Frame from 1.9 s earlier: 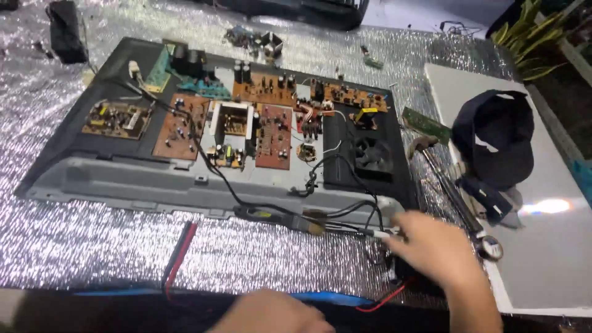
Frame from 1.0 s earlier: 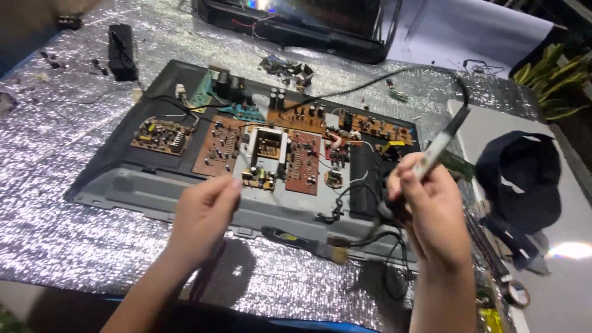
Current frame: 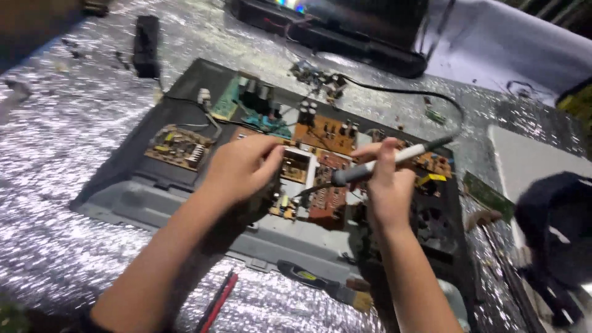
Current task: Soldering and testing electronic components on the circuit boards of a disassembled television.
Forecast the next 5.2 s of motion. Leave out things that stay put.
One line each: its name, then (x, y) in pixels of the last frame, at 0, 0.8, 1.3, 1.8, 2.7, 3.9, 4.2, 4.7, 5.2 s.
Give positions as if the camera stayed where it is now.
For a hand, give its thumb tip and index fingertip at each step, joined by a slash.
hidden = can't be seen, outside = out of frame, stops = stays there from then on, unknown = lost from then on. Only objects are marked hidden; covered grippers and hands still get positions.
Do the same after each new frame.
white and grey corded soldering iron: (364, 170) (344, 160) (361, 208) (370, 213) (323, 255) (300, 242) (292, 250) (298, 249) (301, 250)
left hand: (276, 152)/(278, 151) (264, 144)/(254, 156) (259, 148)/(254, 155) (248, 150)/(240, 155) (252, 168)/(271, 129) outside outside (99, 272)/(95, 249) (118, 255)/(107, 216)
right hand: (395, 140)/(355, 155) (386, 154)/(350, 153) (367, 195)/(358, 202) (360, 209)/(360, 201) (302, 249)/(309, 244) (295, 242)/(292, 226) (295, 249)/(290, 228) (302, 247)/(297, 224) (296, 238)/(299, 222)

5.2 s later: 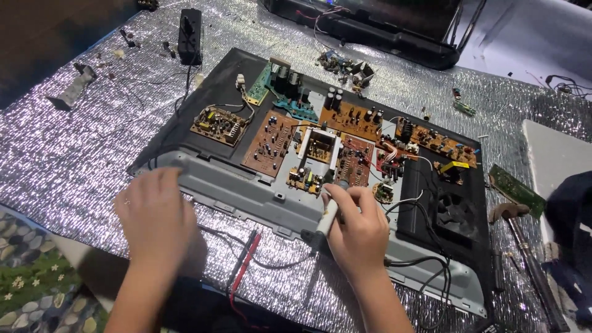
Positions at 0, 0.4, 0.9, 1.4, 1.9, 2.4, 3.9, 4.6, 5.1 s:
white and grey corded soldering iron: (329, 211) (338, 209) (316, 199) (311, 204) (310, 205) (308, 209) (311, 198) stops
left hand: (181, 203)/(175, 171) (174, 108)/(183, 95) (163, 115)/(174, 111) (223, 139)/(228, 131) (226, 135)/(234, 118) (249, 152)/(246, 151) (247, 153)/(250, 147) stops
right hand: (326, 201)/(329, 187) (328, 197)/(332, 190) (303, 191)/(306, 179) (299, 193)/(302, 187) (296, 193)/(300, 188) (297, 196)/(299, 189) (302, 188)/(298, 181) (304, 184)/(301, 178) (299, 187)/(297, 180)

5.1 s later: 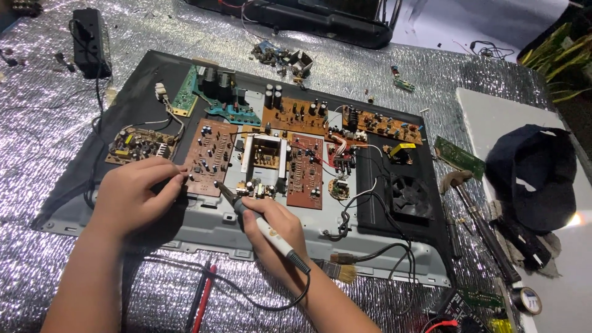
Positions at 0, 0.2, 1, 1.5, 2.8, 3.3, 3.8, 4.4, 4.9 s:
white and grey corded soldering iron: (257, 220) (258, 219) (259, 220) (329, 212) (274, 251) (271, 251) (268, 249) (268, 249) (275, 244)
left hand: (177, 180)/(181, 172) (178, 180)/(184, 171) (177, 180)/(182, 171) (178, 178)/(182, 172) (181, 173)/(180, 172) (235, 193)/(233, 175) (234, 195)/(234, 178) stops
right hand: (243, 215)/(241, 204) (244, 215)/(242, 203) (245, 213)/(241, 202) (316, 203)/(327, 190) (261, 244)/(267, 239) (258, 248)/(263, 239) (255, 245)/(260, 238) (256, 244)/(262, 238) (264, 235)/(268, 231)

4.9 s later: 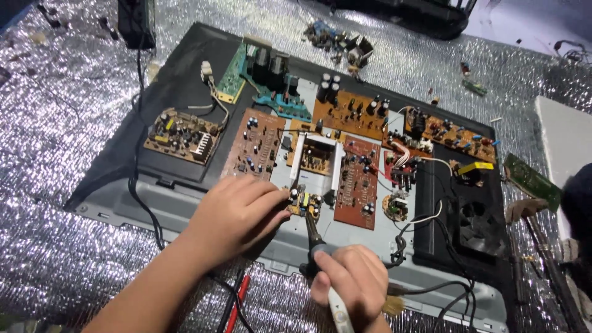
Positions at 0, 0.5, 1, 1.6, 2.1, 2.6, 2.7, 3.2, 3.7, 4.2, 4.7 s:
white and grey corded soldering iron: (327, 276) (321, 282) (323, 282) (320, 281) (322, 281) (360, 285) (355, 270) (324, 267) (328, 266) stops
right hand: (317, 265)/(317, 256) (309, 267)/(310, 257) (309, 270)/(310, 260) (308, 269)/(307, 261) (310, 263)/(313, 259) (344, 278)/(353, 258) (340, 259)/(347, 248) (316, 258)/(316, 256) (319, 254)/(320, 250) stops

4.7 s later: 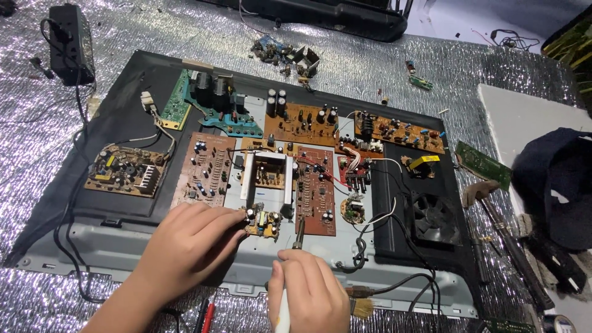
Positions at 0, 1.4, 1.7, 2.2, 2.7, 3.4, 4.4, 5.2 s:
white and grey corded soldering iron: (290, 281) (292, 280) (293, 279) (295, 279) (286, 289) (283, 287) (286, 285) (318, 303)
left hand: (240, 238)/(242, 215) (239, 238)/(241, 214) (239, 238)/(240, 216) (239, 238)/(240, 216) (238, 231)/(232, 197) (244, 229)/(244, 185) (242, 230)/(243, 188) (242, 228)/(238, 214)
right hand: (282, 270)/(279, 272) (283, 271)/(279, 272) (286, 270)/(279, 267) (287, 271)/(282, 267) (273, 281)/(274, 286) (266, 275)/(269, 279) (270, 268)/(271, 262) (326, 289)/(307, 281)

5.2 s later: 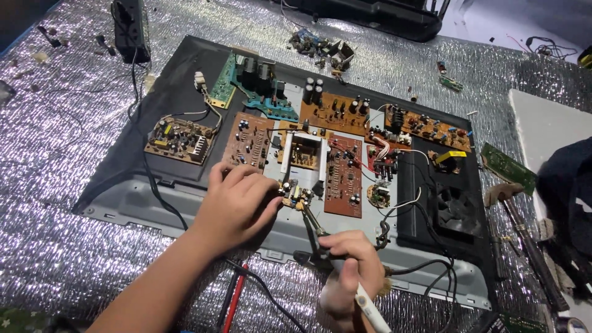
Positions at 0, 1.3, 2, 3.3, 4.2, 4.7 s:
white and grey corded soldering iron: (344, 270) (334, 266) (333, 266) (304, 261) (25, 206) (65, 211)
left hand: (277, 200)/(274, 187) (281, 204)/(275, 189) (283, 202)/(276, 189) outside/(307, 253) (54, 259)/(17, 198) (82, 258)/(75, 199)
right hand: (354, 257)/(334, 252) (340, 253)/(323, 246) (338, 252)/(322, 246) (293, 237)/(302, 239) (255, 280)/(252, 250) (259, 282)/(246, 250)

